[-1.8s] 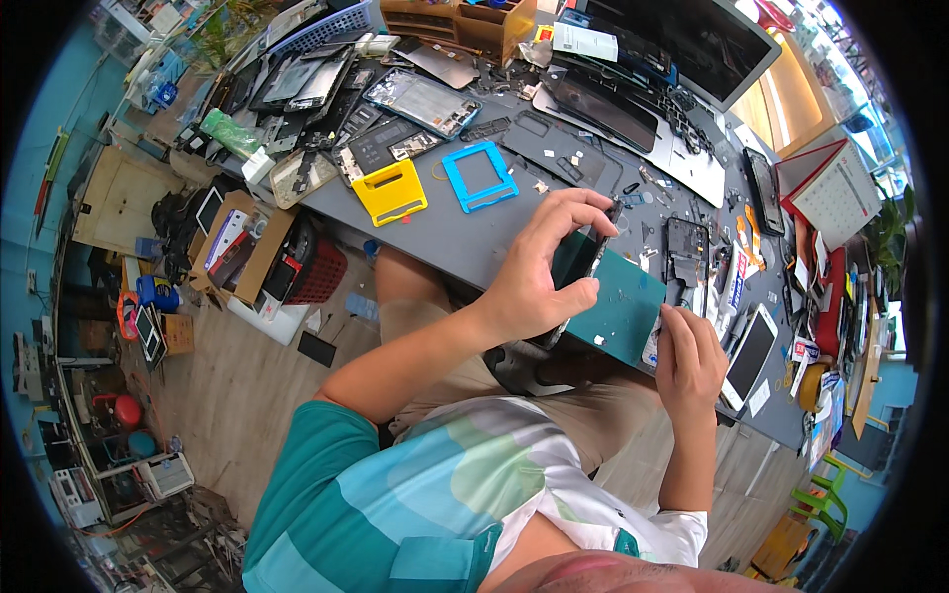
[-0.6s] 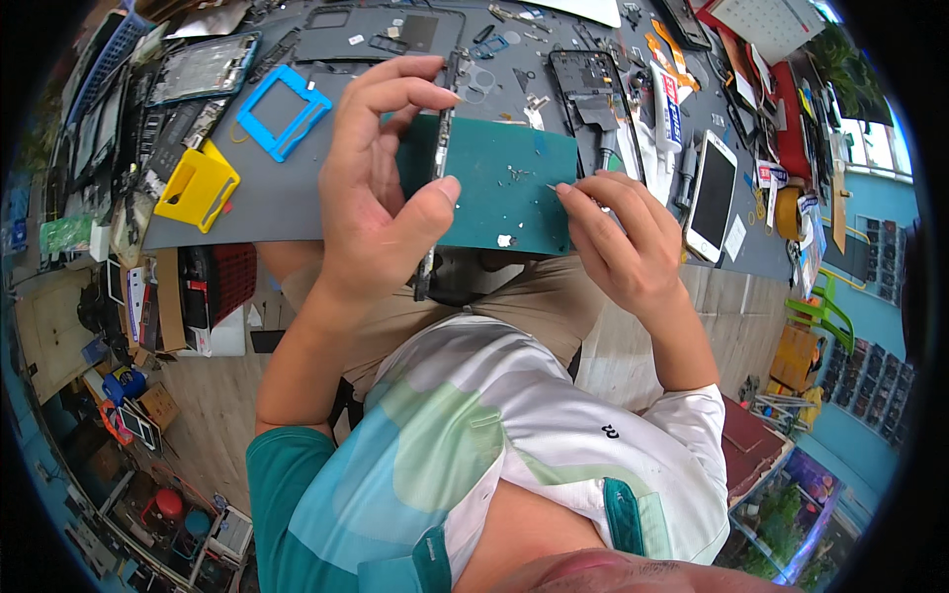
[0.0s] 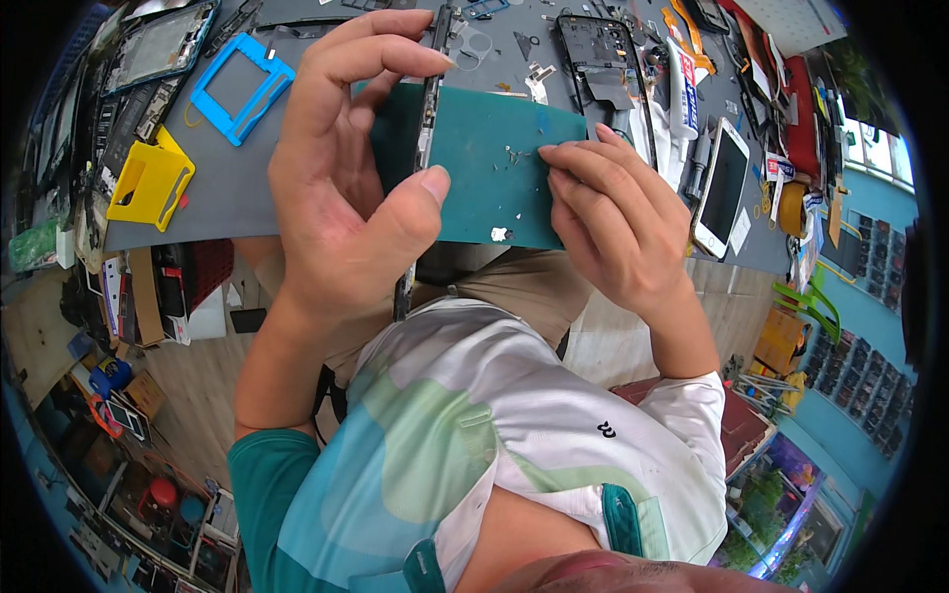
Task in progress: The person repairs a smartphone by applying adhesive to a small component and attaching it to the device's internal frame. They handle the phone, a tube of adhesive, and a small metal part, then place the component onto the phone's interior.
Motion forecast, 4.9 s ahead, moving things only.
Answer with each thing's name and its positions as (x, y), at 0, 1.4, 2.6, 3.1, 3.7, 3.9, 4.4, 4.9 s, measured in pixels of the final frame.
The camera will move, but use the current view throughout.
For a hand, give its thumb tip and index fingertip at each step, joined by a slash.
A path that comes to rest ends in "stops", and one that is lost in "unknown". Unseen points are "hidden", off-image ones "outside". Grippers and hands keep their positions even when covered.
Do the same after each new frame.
opened smartphone with exposed battery: (420, 160) (421, 159) (428, 157) (412, 169) (471, 183) (465, 174) (494, 170) (478, 177)
small thin metal pick: (540, 153) (590, 152) (517, 119) (554, 124) (591, 119) (568, 111) (542, 113) (514, 140)
left hand: (419, 206)/(427, 45) (423, 173)/(414, 37) (441, 178)/(438, 58) (438, 193)/(490, 67) (495, 151)/(434, 71) (477, 181)/(459, 57) (478, 188)/(456, 98) (460, 192)/(434, 100)
right hand: (560, 190)/(565, 176) (601, 168)/(603, 159) (543, 146)/(538, 123) (586, 138)/(563, 120) (621, 133)/(599, 111) (599, 124)/(578, 107) (583, 123)/(565, 110) (546, 167)/(536, 136)

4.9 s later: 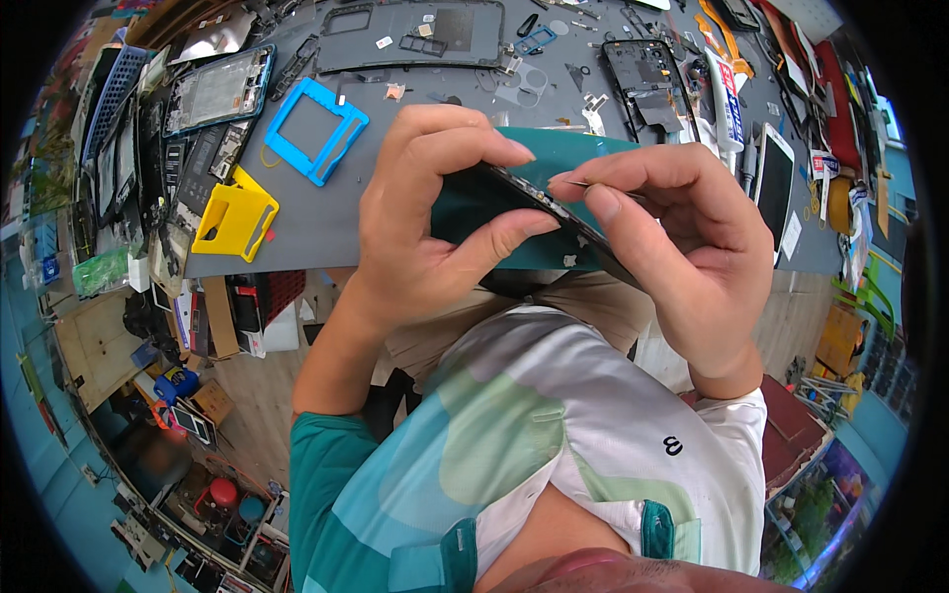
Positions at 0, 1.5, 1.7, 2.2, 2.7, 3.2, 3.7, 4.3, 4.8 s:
small thin metal pick: (578, 184) (567, 211) (572, 213) (566, 214) (589, 191) (584, 180) (588, 176) (579, 192) (577, 197)
left hand: (532, 224)/(505, 146) (536, 228)/(529, 168) (536, 228)/(529, 168) (540, 228)/(523, 166) (528, 217)/(519, 168) (508, 204)/(519, 173) (516, 200)/(518, 177) (510, 207)/(509, 189) (512, 214)/(509, 189)
right hand: (607, 207)/(597, 179) (595, 231)/(587, 201) (595, 235)/(587, 202) (595, 230)/(586, 202) (606, 214)/(602, 186) (607, 201)/(598, 178) (609, 198)/(599, 175) (605, 215)/(596, 188) (600, 220)/(597, 193)

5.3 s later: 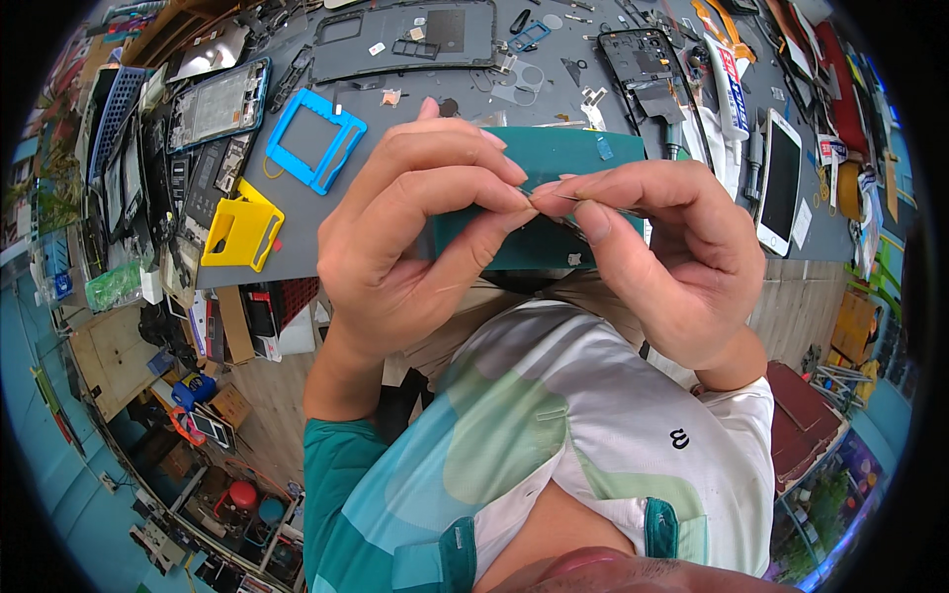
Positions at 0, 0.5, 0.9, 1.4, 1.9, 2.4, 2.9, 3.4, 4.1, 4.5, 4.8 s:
small thin metal pick: (572, 199) (575, 194) (561, 217) (553, 214) stops
right hand: (596, 220)/(593, 194) (597, 220)/(588, 192) (587, 237)/(581, 209) (577, 233)/(576, 205) (580, 234)/(575, 209) (582, 235)/(577, 208) (583, 236)/(581, 208) (585, 232)/(582, 199) (580, 231)/(579, 201) stops

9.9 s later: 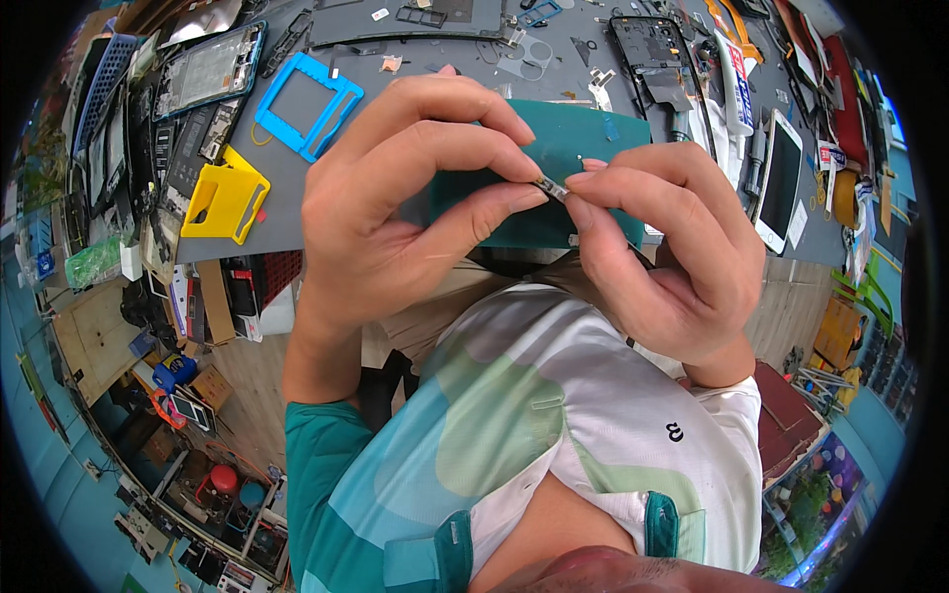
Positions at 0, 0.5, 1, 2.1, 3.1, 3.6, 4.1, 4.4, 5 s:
opened smartphone with exposed battery: (552, 190) (556, 190) (555, 187) (533, 192) stops
small thin metal pick: (565, 191) (569, 191) (568, 186) (539, 204) (542, 202) (542, 202) (542, 201) (544, 201) (550, 202)
left hand: (514, 204)/(513, 166) (513, 198)/(517, 161) (513, 195)/(521, 155) (504, 209)/(505, 173) (503, 212)/(500, 177) (496, 213)/(498, 183) unknown
right hand: (588, 202)/(598, 187) (595, 205)/(598, 182) (594, 196)/(592, 172) (579, 217)/(567, 180) (581, 219)/(570, 181) (582, 219)/(569, 181) (583, 220)/(570, 183) (584, 218)/(572, 180) (584, 220)/(578, 186)

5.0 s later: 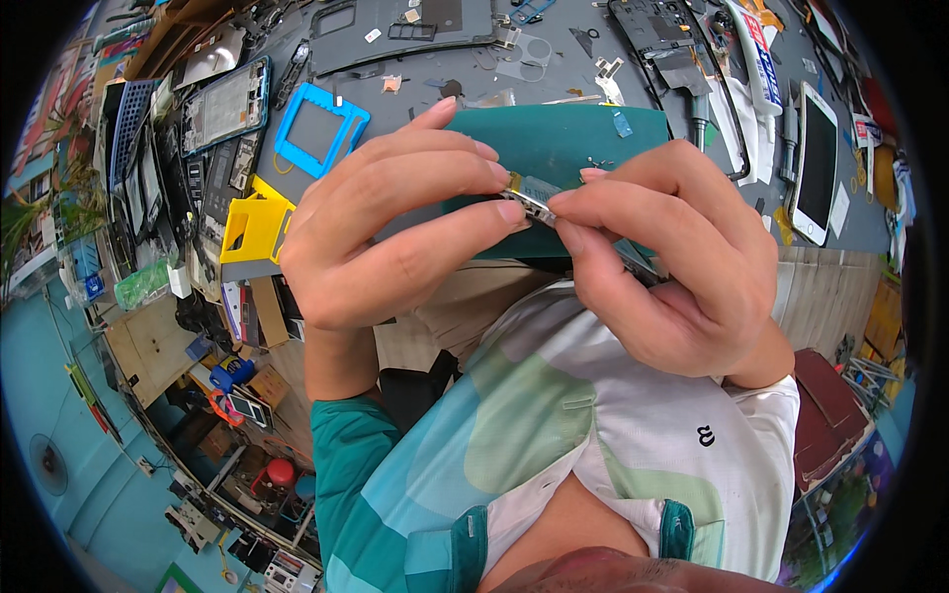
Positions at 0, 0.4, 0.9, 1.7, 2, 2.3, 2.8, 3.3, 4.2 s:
opened smartphone with exposed battery: (537, 206) (537, 205) (539, 205) (538, 205) (541, 215) (547, 225) (539, 218) stops
small thin metal pick: (552, 215) (550, 218) (558, 213) (552, 215) (574, 214) (591, 162) (563, 160) (538, 159) (538, 160)
left hand: (502, 220)/(500, 195) (501, 217)/(500, 195) (502, 219)/(501, 197) (501, 223)/(499, 198) (498, 223)/(496, 203) (495, 241)/(485, 222) (497, 253)/(489, 235) (501, 252)/(493, 232) (494, 280)/(494, 257)
right hand: (594, 229)/(575, 199) (595, 229)/(572, 198) (601, 227)/(580, 198) (595, 226)/(577, 197) (614, 225)/(596, 196) (628, 188)/(609, 157) (595, 179)/(566, 155) (590, 168)/(561, 148) (590, 169)/(555, 145)

